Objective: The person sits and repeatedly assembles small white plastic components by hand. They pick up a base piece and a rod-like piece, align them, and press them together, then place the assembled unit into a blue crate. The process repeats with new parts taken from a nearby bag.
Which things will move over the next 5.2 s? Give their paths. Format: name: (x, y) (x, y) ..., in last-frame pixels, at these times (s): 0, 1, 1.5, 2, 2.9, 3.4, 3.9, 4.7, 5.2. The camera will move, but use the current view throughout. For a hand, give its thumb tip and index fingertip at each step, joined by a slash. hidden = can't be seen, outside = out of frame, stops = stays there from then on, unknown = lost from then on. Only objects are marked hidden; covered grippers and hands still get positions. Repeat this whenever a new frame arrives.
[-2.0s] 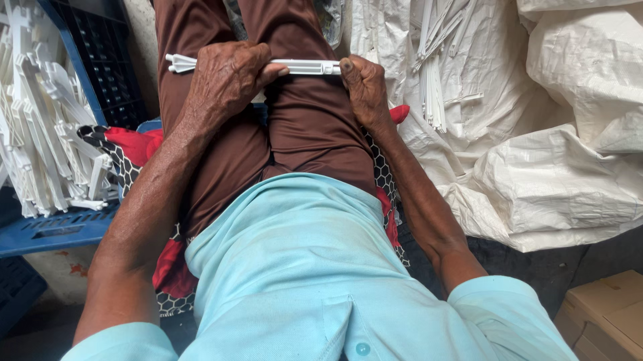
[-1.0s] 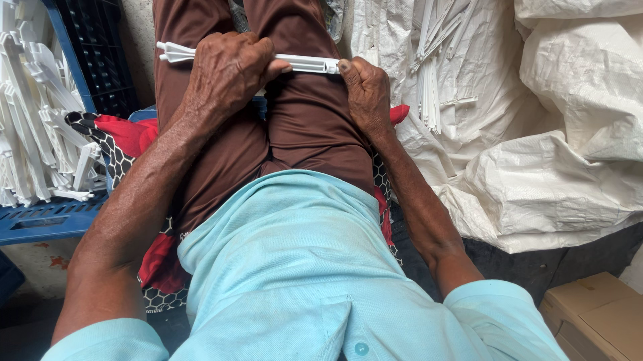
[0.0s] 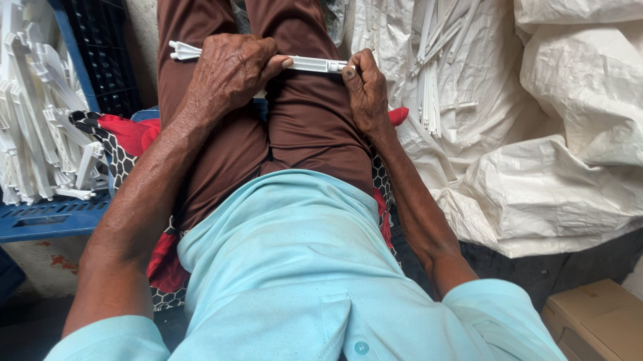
white plastic rail assembly: (259, 59) (259, 60) (257, 59) (255, 60) (251, 61) stops
right hand: (347, 65)/(350, 74) (351, 62)/(348, 86) (349, 60)/(353, 85) (350, 62)/(354, 86) (347, 71)/(354, 80) (345, 69)/(349, 84) (348, 62)/(354, 82) (340, 64)/(349, 82) (345, 61)/(349, 79)

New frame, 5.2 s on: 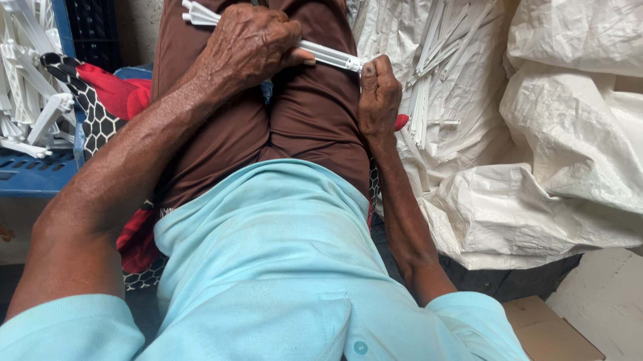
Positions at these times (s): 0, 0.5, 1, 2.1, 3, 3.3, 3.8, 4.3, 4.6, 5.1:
white plastic rail assembly: (273, 39) (271, 41) (271, 40) outside hidden hidden hidden hidden hidden hidden
white grooved plastic rail: hidden hidden hidden hidden hidden hidden hidden (441, 69) (462, 74) outside
white hooked plastic arm: hidden hidden hidden hidden hidden hidden hidden hidden (467, 74) outside
left hand: (314, 61)/(276, 47) (314, 61)/(276, 46) (314, 61)/(273, 49) (208, 2)/outside outside outside outside outside outside outside
right hand: (370, 63)/(367, 82) (373, 57)/(371, 89) (368, 55)/(370, 86) (378, 80)/(367, 88) (338, 51)/(334, 56) (351, 44)/(347, 46) (408, 78)/(420, 70) (432, 98)/(430, 92) (457, 114)/(458, 105) (362, 108)/(363, 96)

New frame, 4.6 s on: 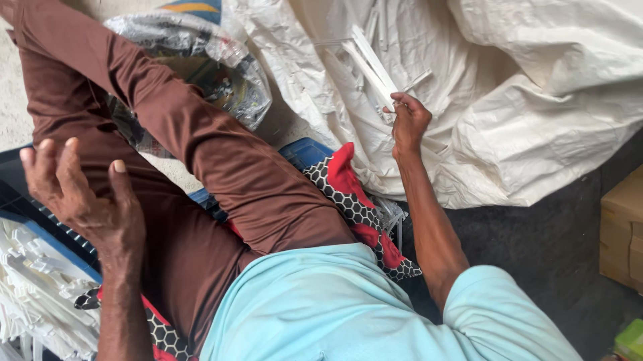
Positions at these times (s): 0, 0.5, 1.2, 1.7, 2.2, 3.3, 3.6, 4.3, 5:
white grooved plastic rail: (374, 68) (184, 179) (178, 268) (109, 337) (219, 281) (188, 238) (188, 225) (187, 223) (189, 220)
white hooked plastic arm: (378, 64) (182, 155) (213, 261) (221, 265) (217, 276) (169, 238) (168, 228) (165, 221) (165, 222)
small white plastic pin: hidden hidden hidden hidden hidden (275, 184) (267, 175) (261, 181) (258, 178)
left hand: (120, 160)/(77, 142) (201, 186)/(197, 148) (198, 276)/(206, 253) (136, 317)/(134, 329) (194, 303)/(175, 286) (200, 235)/(184, 235) (206, 226)/(182, 227) (198, 224)/(179, 217) (200, 224)/(178, 221)
right hand: (397, 104)/(392, 96) (290, 225)/(282, 217) (211, 243)/(202, 242) (209, 244)/(192, 245) (215, 251)/(207, 239) (283, 178)/(280, 173) (275, 174)/(275, 164) (261, 181)/(262, 174) (256, 173)/(272, 177)

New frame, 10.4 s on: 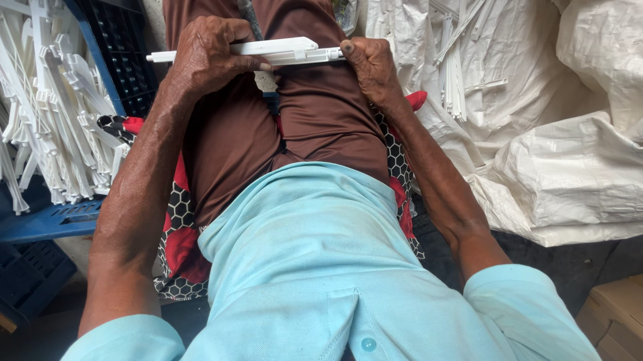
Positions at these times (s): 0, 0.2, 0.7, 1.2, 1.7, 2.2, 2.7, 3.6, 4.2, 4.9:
white grooved plastic rail: (253, 58) (250, 59) (251, 60) (249, 59) (249, 58) (247, 59) (243, 56) (238, 63) hidden hidden
white hooked plastic arm: (233, 50) (231, 51) (232, 51) (230, 51) (230, 51) (229, 51) (227, 48) (217, 62) (195, 27) outside
left hand: (268, 71)/(238, 60) (267, 69)/(239, 57) (267, 70)/(240, 56) (266, 69)/(243, 57) (267, 70)/(245, 55) (267, 70)/(244, 57) (267, 69)/(238, 54) (254, 69)/(239, 61) outside outside/(162, 0)
right hand: (345, 41)/(358, 66) (348, 48)/(355, 64) (355, 46)/(359, 61) (355, 41)/(356, 58) (354, 37)/(358, 58) (341, 34)/(355, 61) (343, 35)/(357, 61) (357, 43)/(365, 65) (422, 80)/(411, 106) (418, 68)/(420, 71)

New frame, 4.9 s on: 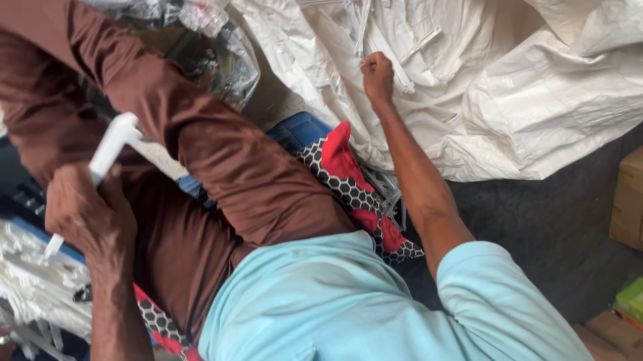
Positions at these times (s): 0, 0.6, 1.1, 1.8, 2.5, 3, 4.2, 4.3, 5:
white hooked plastic arm: (92, 180) (79, 164) (59, 156) outside (67, 190) (49, 178) (35, 185) stops
white grooved plastic rail: hidden hidden (360, 16) (54, 238) (100, 196) (92, 185) (78, 187) stops
clear plastic bag of small pins: (186, 50) (186, 50) (186, 50) (186, 50) (234, 57) (230, 54) (225, 64) (225, 65) (239, 60)
left hand: (112, 179)/(96, 192) (97, 160)/(87, 174) (89, 162)/(79, 182) (17, 200)/(32, 200) (101, 176)/(115, 183) (95, 167)/(107, 176) (82, 176)/(96, 181) stops
right hand: (363, 61)/(366, 62) (332, 20)/outside (384, 59)/(381, 56) (222, 68)/(224, 75) (282, 16)/(277, 6) (245, 98)/(241, 101) (247, 56)/(238, 49) (251, 57)/(243, 50) (235, 78)/(232, 67)

